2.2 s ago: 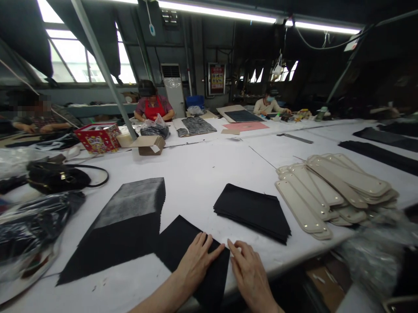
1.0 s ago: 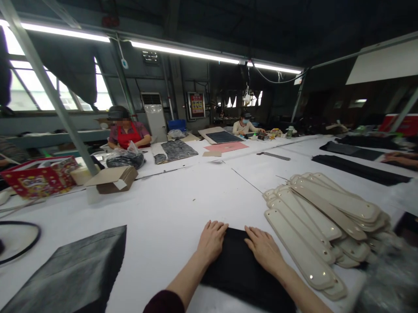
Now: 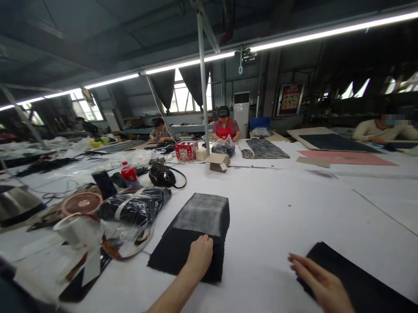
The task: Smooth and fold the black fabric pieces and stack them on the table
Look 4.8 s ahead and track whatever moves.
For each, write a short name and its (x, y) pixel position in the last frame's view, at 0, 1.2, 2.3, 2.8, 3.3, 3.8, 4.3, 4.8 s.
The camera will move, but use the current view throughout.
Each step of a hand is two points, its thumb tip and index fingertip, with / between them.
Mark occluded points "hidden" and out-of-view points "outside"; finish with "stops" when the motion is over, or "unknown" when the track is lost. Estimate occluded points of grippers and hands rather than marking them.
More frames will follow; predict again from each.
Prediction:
black fabric piece: (185, 255) (163, 256) outside outside outside outside outside outside
left hand: (209, 248)/(212, 251) (177, 235)/(182, 236) (250, 280)/(262, 269) (248, 279)/(260, 269) (247, 269)/(253, 255) (249, 275)/(259, 268) (249, 284)/(264, 274) (255, 292)/(271, 285)

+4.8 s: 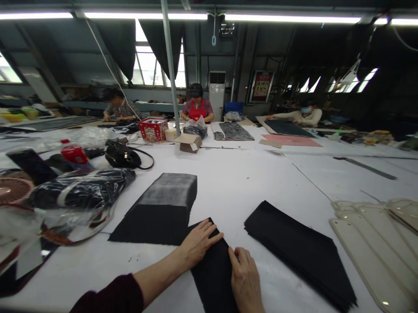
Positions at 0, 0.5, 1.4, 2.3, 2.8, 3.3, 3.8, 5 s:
black fabric piece: (216, 268) (215, 275) (220, 282) (220, 274) (254, 264) (288, 254) (297, 245) (294, 240)
left hand: (211, 242)/(224, 235) (217, 251)/(230, 244) (230, 270)/(244, 264) (223, 266)/(240, 259) unknown
right hand: (238, 262)/(228, 249) (246, 276)/(236, 262) (260, 296)/(246, 279) (251, 297)/(248, 276) unknown

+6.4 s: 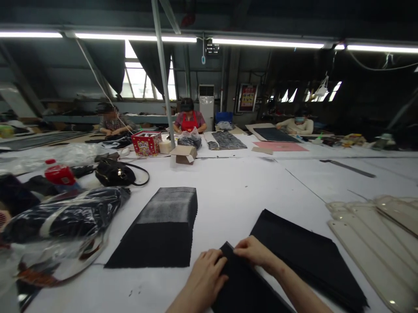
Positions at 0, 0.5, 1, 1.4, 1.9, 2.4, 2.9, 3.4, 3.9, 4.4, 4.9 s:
black fabric piece: (245, 283) (226, 280) (225, 279) (224, 277) (219, 275) (222, 278) (228, 286) (233, 294) (237, 299) (241, 303) (241, 303)
left hand: (224, 277)/(229, 261) (220, 260)/(224, 254) (219, 256)/(225, 243) (218, 256)/(224, 242) (212, 244)/(218, 233) (214, 251)/(222, 240) (219, 260)/(228, 244) (227, 266)/(238, 254) (237, 273)/(249, 264) (248, 284)/(261, 274) (248, 290)/(262, 278)
right hand: (234, 252)/(237, 257) (231, 251)/(224, 246) (229, 256)/(220, 244) (228, 256)/(219, 245) (228, 255)/(219, 245) (233, 255)/(222, 244) (244, 265)/(233, 255) (255, 276)/(243, 266) (268, 287)/(255, 279) (279, 299)/(267, 292) outside/(278, 298)

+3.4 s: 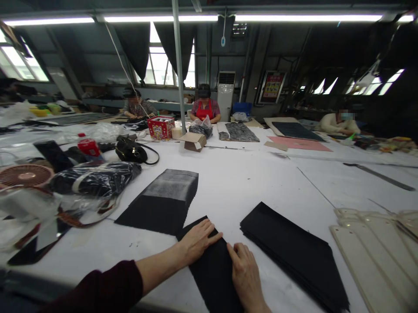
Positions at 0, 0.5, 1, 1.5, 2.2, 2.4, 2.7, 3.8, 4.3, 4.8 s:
black fabric piece: (212, 265) (214, 269) (216, 273) (216, 273) (223, 264) (240, 260) (269, 254) (282, 237) stops
black fabric piece: (153, 214) (153, 214) (153, 214) (153, 214) (153, 214) (153, 214) (153, 214) (152, 215) (157, 215) (171, 227)
left hand: (212, 243)/(224, 235) (219, 250)/(232, 245) (228, 261)/(242, 256) (226, 265)/(241, 259) (218, 265)/(226, 260) unknown
right hand: (236, 256)/(227, 246) (245, 268)/(235, 258) (253, 280)/(243, 272) (268, 300)/(252, 278) (235, 261)/(234, 252) unknown

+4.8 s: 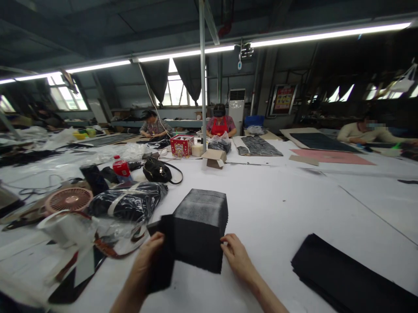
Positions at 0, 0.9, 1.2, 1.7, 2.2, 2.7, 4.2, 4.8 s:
black fabric piece: (211, 264) (255, 305) (250, 303) (247, 298) (247, 297) (254, 309) outside outside
right hand: (223, 247)/(220, 245) (262, 274)/(255, 270) (260, 278)/(249, 263) (258, 277)/(246, 263) (257, 278)/(247, 262) (267, 285)/(255, 270) outside outside

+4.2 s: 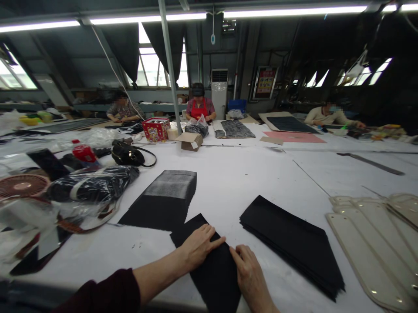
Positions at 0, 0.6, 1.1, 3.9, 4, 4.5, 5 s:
black fabric piece: (210, 263) (211, 264) (210, 266) (278, 227) stops
black fabric piece: (156, 213) (156, 213) (156, 213) (154, 214) (154, 214) (141, 209) (191, 238)
left hand: (212, 247)/(226, 238) (224, 258)/(237, 251) (227, 267)/(242, 258) (174, 205)/(178, 207) (173, 204)/(177, 206) (114, 190)/(121, 190) (204, 234)/(206, 235)
right hand: (239, 258)/(229, 250) (246, 269)/(236, 260) (255, 282)/(243, 268) (208, 213)/(204, 213) (193, 211)/(188, 211) (184, 207)/(179, 206) unknown

